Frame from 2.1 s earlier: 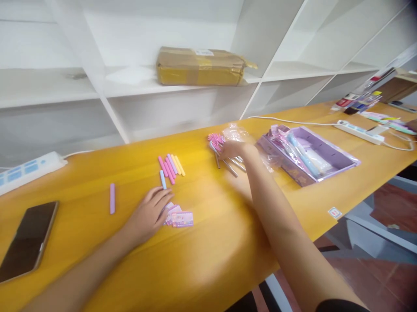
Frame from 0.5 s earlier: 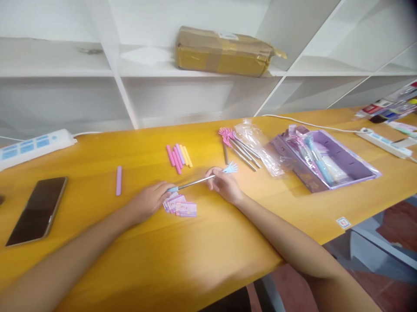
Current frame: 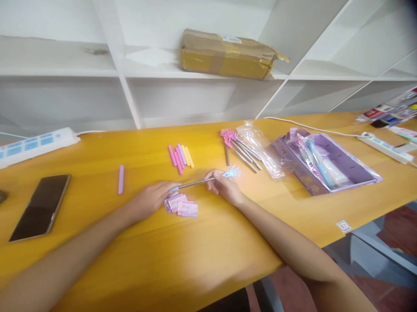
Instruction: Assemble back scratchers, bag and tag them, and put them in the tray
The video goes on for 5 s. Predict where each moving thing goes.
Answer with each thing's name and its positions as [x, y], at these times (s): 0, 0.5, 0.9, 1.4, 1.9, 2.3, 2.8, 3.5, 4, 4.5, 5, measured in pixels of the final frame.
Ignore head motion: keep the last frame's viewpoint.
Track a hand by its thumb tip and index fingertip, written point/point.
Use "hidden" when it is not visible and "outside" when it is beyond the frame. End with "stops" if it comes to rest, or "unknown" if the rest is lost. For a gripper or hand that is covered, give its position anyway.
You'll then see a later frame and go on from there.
telescopic back scratcher with blue claw: [206, 180] [202, 175] [201, 175] [200, 176] [199, 176] [198, 176] [198, 175] [192, 180] [187, 184] [183, 186] [185, 187]
right hand: [214, 173]/[205, 180] [233, 159]/[217, 162] [231, 160]/[217, 167] [231, 160]/[215, 168] [230, 161]/[213, 169] [225, 159]/[218, 172] [222, 164]/[219, 165] [215, 172]/[209, 166] [204, 183]/[202, 170] [196, 189]/[196, 172] [205, 181]/[202, 183]

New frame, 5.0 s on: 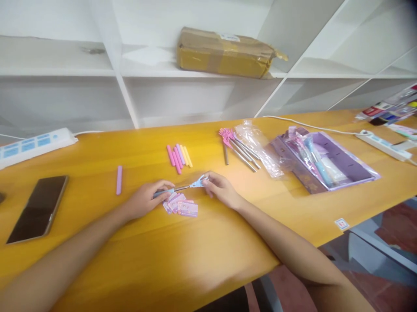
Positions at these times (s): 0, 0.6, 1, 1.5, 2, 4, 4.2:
light blue handle grip: [166, 192] [166, 195] [152, 208] [158, 197] hidden hidden hidden
telescopic back scratcher with blue claw: [184, 187] [183, 188] [166, 181] [193, 162] [282, 159] [282, 159] [265, 153]
left hand: [170, 193]/[174, 188] [171, 196]/[175, 192] [167, 190]/[167, 196] [169, 191]/[160, 202] [175, 204]/[169, 212] [170, 203]/[157, 215] [170, 201]/[155, 214]
right hand: [204, 181]/[201, 183] [197, 179]/[192, 189] [174, 155]/[166, 167] [232, 116]/[216, 125] [416, 108]/[378, 102] unknown

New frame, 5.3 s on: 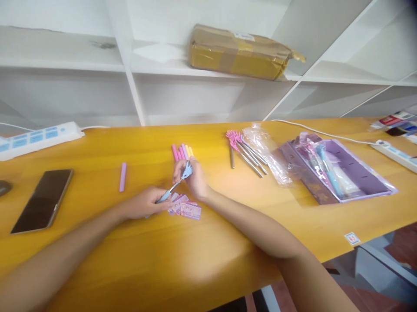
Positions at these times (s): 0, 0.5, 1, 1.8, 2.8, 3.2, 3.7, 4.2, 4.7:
light blue handle grip: [164, 198] [166, 190] [171, 198] [167, 193] [172, 200] [172, 203] [171, 202] [170, 199] [159, 209]
telescopic back scratcher with blue claw: [177, 184] [182, 174] [231, 175] [219, 154] [306, 182] [305, 187] [300, 182] [274, 150] [175, 187]
left hand: [174, 204]/[160, 208] [169, 186]/[160, 202] [171, 198]/[159, 210] [170, 192]/[158, 204] [175, 202]/[162, 213] [174, 204]/[166, 216] [173, 203]/[169, 215] [171, 199]/[159, 211] [171, 197]/[160, 210]
right hand: [192, 153]/[176, 175] [203, 139]/[186, 164] [367, 88]/[366, 103] [250, 101]/[215, 125] unknown

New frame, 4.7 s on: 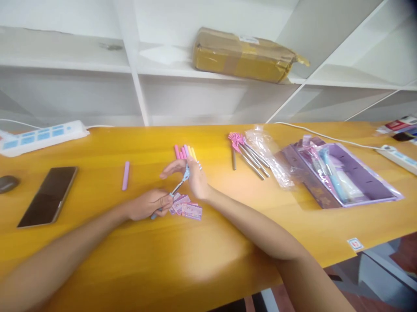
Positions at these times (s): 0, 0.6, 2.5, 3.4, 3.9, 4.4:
light blue handle grip: [161, 207] [164, 204] [181, 209] [177, 206] [176, 207] [175, 203]
telescopic back scratcher with blue claw: [177, 186] [179, 185] [304, 192] [301, 190] [299, 192] [296, 154]
left hand: [173, 196]/[162, 209] [174, 195]/[162, 208] [181, 209]/[164, 220] [179, 209]/[170, 219] [179, 208]/[170, 218] [178, 204]/[166, 215]
right hand: [194, 152]/[165, 174] [195, 151]/[174, 175] unknown

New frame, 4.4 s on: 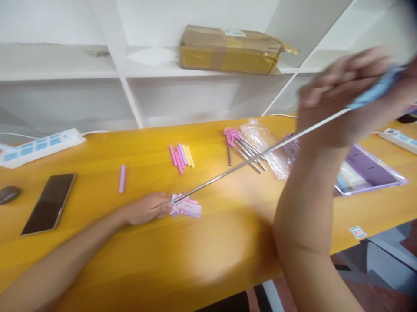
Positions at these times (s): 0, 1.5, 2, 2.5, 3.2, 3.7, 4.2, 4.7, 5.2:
light blue handle grip: [170, 203] [156, 195] [156, 195] [155, 193] [161, 180] [165, 169] hidden hidden hidden
telescopic back scratcher with blue claw: [277, 146] [171, 171] [171, 172] [172, 171] [177, 159] [174, 152] [185, 179] stops
clear plastic bag: hidden hidden [271, 154] [234, 161] [153, 176] [149, 171] [141, 169] stops
left hand: [172, 204]/[162, 216] [162, 182]/[155, 198] [163, 184]/[156, 198] [164, 182]/[167, 187] [167, 189]/[169, 186] [166, 185]/[164, 190] [149, 166]/[149, 168] [144, 161]/[144, 163] [142, 159]/[142, 163]

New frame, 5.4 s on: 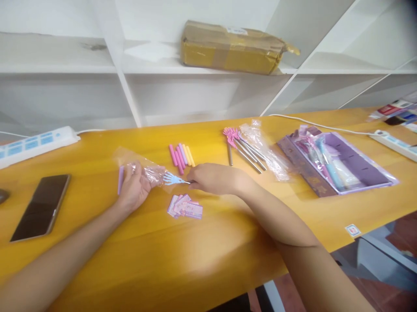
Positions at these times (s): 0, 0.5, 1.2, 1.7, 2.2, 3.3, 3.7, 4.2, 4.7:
light blue handle grip: hidden hidden hidden [183, 177] [169, 181] [155, 175] [153, 172] [158, 176] [157, 178]
telescopic back scratcher with blue claw: [186, 182] [182, 183] [181, 183] [165, 171] [149, 172] [142, 162] [147, 164] [145, 160] [140, 163]
clear plastic bag: [140, 166] [136, 168] [146, 169] [137, 165] [121, 157] [139, 160] [145, 163] [141, 157] [134, 157]
left hand: [143, 160]/[143, 164] [155, 168]/[158, 171] [161, 176]/[165, 176] [150, 166]/[157, 168] [155, 169]/[160, 172] [163, 181]/[168, 180] [162, 180]/[165, 177] [165, 187]/[166, 183] [168, 191]/[169, 185]
right hand: [192, 184]/[199, 188] [183, 190]/[189, 190] [179, 189]/[186, 190] [189, 186]/[198, 187] [189, 188]/[189, 191] [170, 199]/[175, 184] [167, 191]/[169, 188] [165, 183]/[168, 181] [163, 188]/[178, 185]

